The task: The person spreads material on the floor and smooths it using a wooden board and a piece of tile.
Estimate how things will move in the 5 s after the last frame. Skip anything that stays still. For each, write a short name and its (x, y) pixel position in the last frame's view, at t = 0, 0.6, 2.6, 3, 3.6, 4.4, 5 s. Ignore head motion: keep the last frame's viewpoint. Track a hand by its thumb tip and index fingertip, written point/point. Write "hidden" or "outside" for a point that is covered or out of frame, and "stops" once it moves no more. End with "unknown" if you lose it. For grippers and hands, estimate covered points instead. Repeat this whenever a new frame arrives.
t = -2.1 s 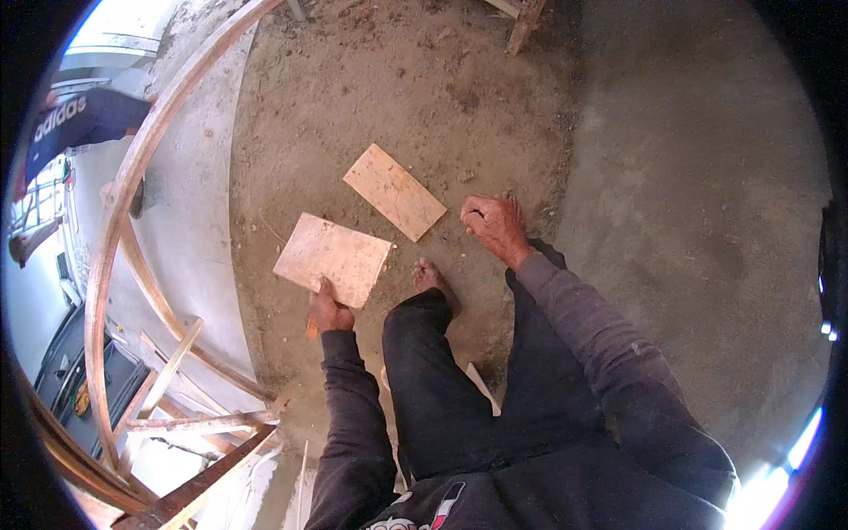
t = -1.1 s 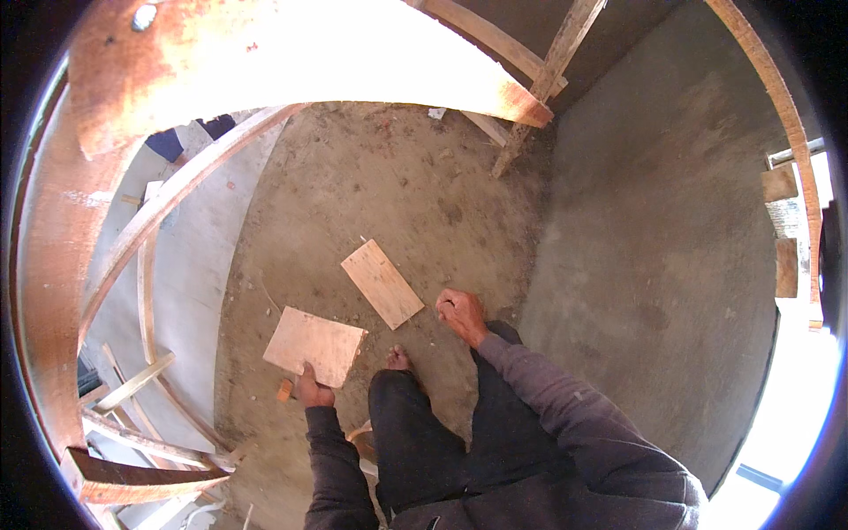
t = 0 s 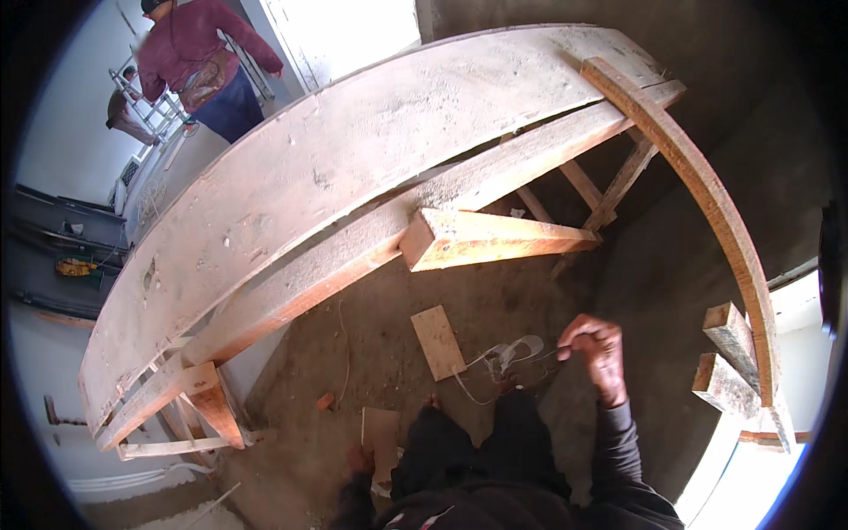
wide plywood piece with jagged edge: (380, 444) (373, 439) (378, 444) (391, 456) (367, 464) (410, 383) (400, 421)
tangled white string: (509, 356) (631, 223) (470, 101) (470, 101) hidden hidden hidden
left hand: (374, 449)/(364, 450) (370, 450)/(359, 451) (373, 455)/(366, 453) (385, 471)/(373, 469) (365, 476)/(361, 474) (417, 392)/(416, 391) (408, 420)/(405, 427)
right hand: (576, 343)/(568, 345) (737, 201)/(730, 198) unknown

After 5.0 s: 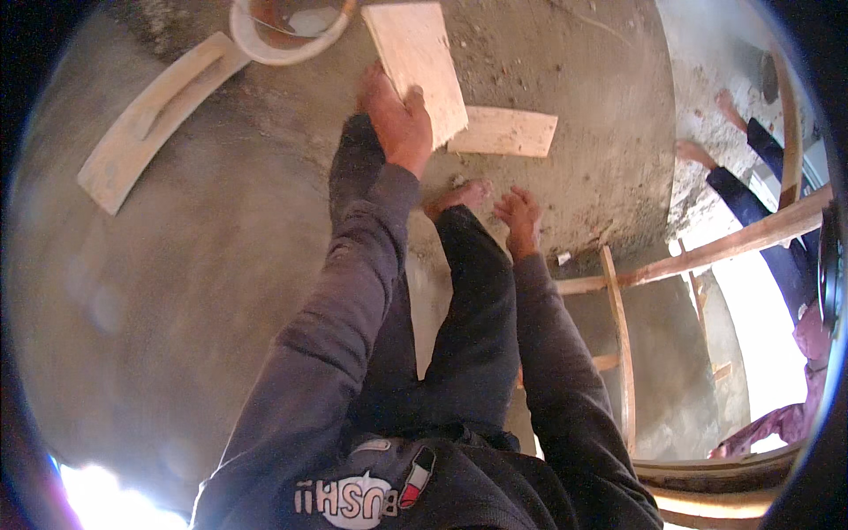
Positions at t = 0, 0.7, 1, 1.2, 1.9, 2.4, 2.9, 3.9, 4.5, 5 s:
wide plywood piece with jagged edge: (417, 70) (413, 74) (420, 70) (412, 69) (436, 77) (443, 82) (437, 84) (438, 69) (424, 62) (369, 61)
narrow rectangular wooden board: (501, 131) (501, 131) (501, 130) (490, 128) (513, 103) (539, 106) (564, 226) (527, 235) (558, 205) (532, 148)
left hand: (417, 91)/(400, 74) (419, 86)/(405, 76) (420, 91)/(397, 75) (413, 90)/(385, 72) (431, 95)/(405, 74) (437, 96)/(411, 67) (434, 91)/(406, 58) (463, 88)/(417, 35) (439, 69)/(398, 26) (366, 47)/(333, 25)
right hand: (513, 194)/(511, 190) (478, 171)/(498, 151) (481, 146)/(499, 133) (473, 135)/(481, 131) (502, 115)/(504, 115) (535, 108)/(535, 103) (548, 226)/(549, 223) (519, 231)/(520, 237) (546, 200)/(548, 203) (535, 148)/(538, 155)

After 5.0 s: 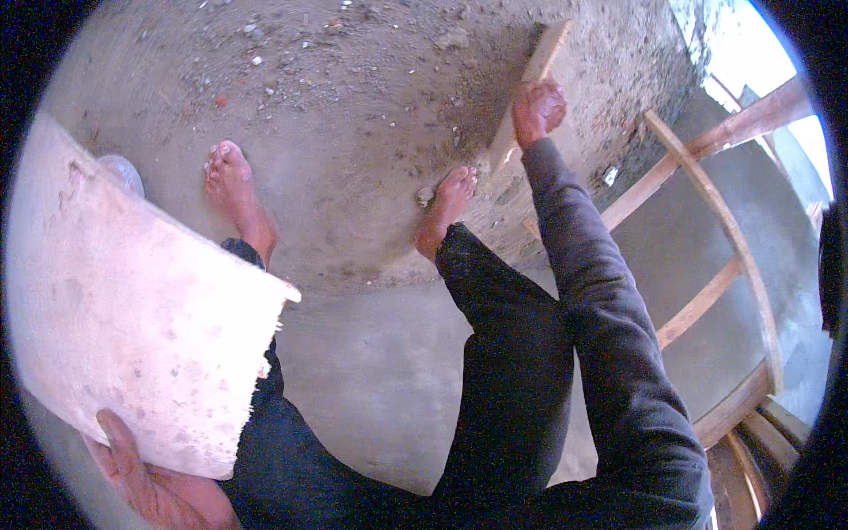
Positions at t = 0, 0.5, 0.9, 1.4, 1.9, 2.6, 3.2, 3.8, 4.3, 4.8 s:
wide plywood piece with jagged edge: (139, 318) (85, 310) (93, 257) (102, 217) (197, 146) (59, 384) hidden (89, 403) (47, 397) hidden
narrow rectangular wooden board: (525, 95) (450, 48) (490, 59) (512, 81) (581, 125) (647, 278) (611, 320) (596, 344) (589, 364) (610, 367)
left hand: (94, 410)/(72, 360) (97, 381)/(100, 332) (126, 346)/(124, 299) (134, 297)/(120, 261) (190, 222)/(170, 199) (77, 421)/(65, 391) unknown
right hand: (524, 81)/(534, 88) (456, 42)/(475, 52) (491, 82)/(508, 83) (531, 106)/(542, 93) (608, 207)/(614, 168) (643, 294)/(654, 276) (598, 349)/(604, 333) (579, 371)/(580, 357) (571, 385)/(572, 372) (591, 389)/(590, 380)

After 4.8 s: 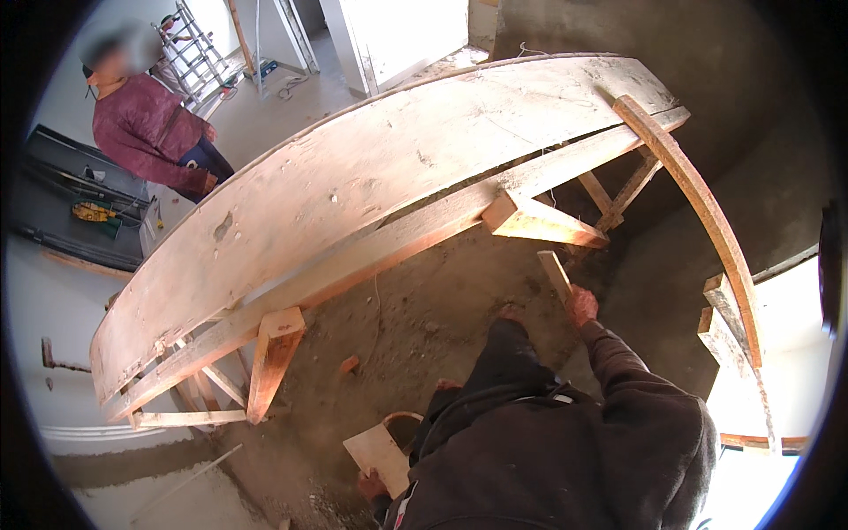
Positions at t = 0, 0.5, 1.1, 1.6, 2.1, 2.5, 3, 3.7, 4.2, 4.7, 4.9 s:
wide plywood piece with jagged edge: (379, 458) (404, 452) (353, 475) (316, 452) (287, 408) (282, 405) (402, 373) (494, 363) (452, 360) (437, 365) (439, 365)
narrow rectangular wooden board: (559, 284) (584, 271) (576, 283) (572, 276) (583, 317) (569, 326) (491, 322) (493, 325) (457, 334) (439, 339) (440, 340)
long wooden batten: (709, 215) (709, 215) (709, 215) (709, 215) (709, 215) (709, 215) (709, 215) (709, 215) (726, 234) (748, 248) (766, 256)
left hand: (374, 468)/(369, 472) (397, 463)/(391, 466) (357, 494)/(356, 489) (311, 476)/(307, 449) (282, 426)/(286, 393) (283, 430)/(286, 399) (377, 396)/(366, 380) (461, 373)/(458, 357) (430, 372)/(421, 359) (412, 380)/(404, 365) (419, 381)/(411, 366)
right hand: (572, 296)/(572, 294) (582, 286)/(583, 279) (577, 288)/(581, 284) (575, 277)/(579, 270) (590, 308)/(593, 302) (569, 315)/(575, 313) (523, 324)/(520, 314) (632, 310)/(632, 284) (698, 220)/(713, 192) (722, 240)/(736, 214) (746, 266)/(765, 242)

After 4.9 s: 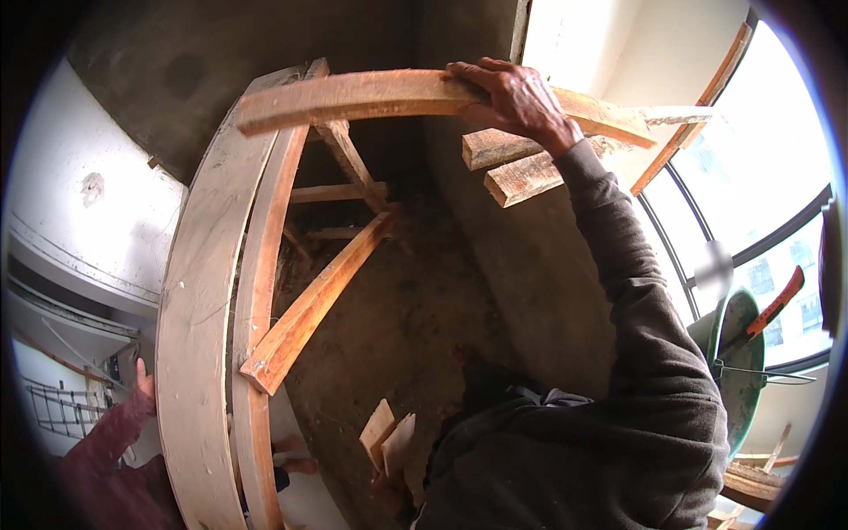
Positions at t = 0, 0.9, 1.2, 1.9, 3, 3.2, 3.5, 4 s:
wide plywood piece with jagged edge: (399, 443) (405, 435) (405, 449) (409, 452) (374, 448) (382, 445) (390, 448) (397, 434)
narrow rectangular wooden board: (378, 431) (386, 422) (390, 439) (386, 447) (355, 434) (363, 432) (366, 437) (370, 418)
long wooden batten: (450, 93) (603, 143) (597, 155) (589, 152) (593, 161) (594, 156) (594, 154) (564, 140)
left hand: (401, 466)/(387, 463) (338, 417)/(318, 416) (327, 417)/(312, 418) (315, 454)/(327, 457) (284, 433)/(305, 442) (326, 432)/(333, 440) (385, 453)/(379, 458) (397, 448)/(388, 450)
right hand: (468, 108)/(458, 66) (570, 151)/(576, 136) (574, 158)/(580, 139) (581, 160)/(587, 142) (568, 141)/(574, 133) (568, 139)/(572, 124) (568, 131)/(571, 120) (566, 156)/(566, 136)

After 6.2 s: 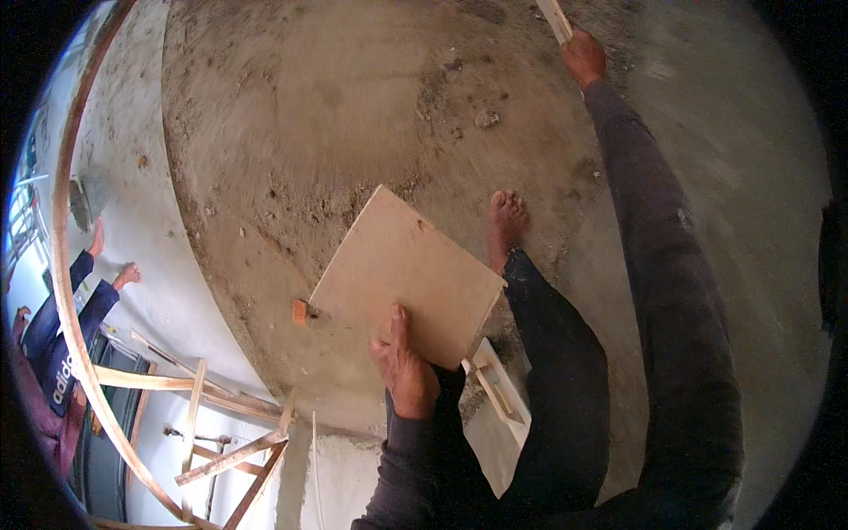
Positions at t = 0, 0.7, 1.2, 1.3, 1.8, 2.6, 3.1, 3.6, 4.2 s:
wide plywood piece with jagged edge: (405, 278) (390, 280) (388, 262) (389, 258) (382, 257) (389, 266) (394, 268) (389, 282) (370, 313)
narrow rectangular wooden board: (559, 23) (457, 97) (456, 104) (444, 140) (543, 53) (446, 145) (590, 117) (495, 96) (481, 82)
left hand: (399, 316)/(391, 302) (383, 313)/(379, 313) (380, 299)/(372, 297) (378, 294)/(373, 292) (382, 298)/(374, 303) (384, 307)/(365, 308) (383, 306)/(375, 307) (378, 314)/(378, 308) (355, 342)/(361, 329)
right hand: (559, 45)/(566, 34) (475, 117)/(471, 100) (469, 116)/(460, 105) (457, 136)/(448, 127) (551, 71)/(553, 60) (460, 151)/(456, 141) (580, 134)/(586, 126) (496, 125)/(493, 106) (488, 103)/(486, 85)

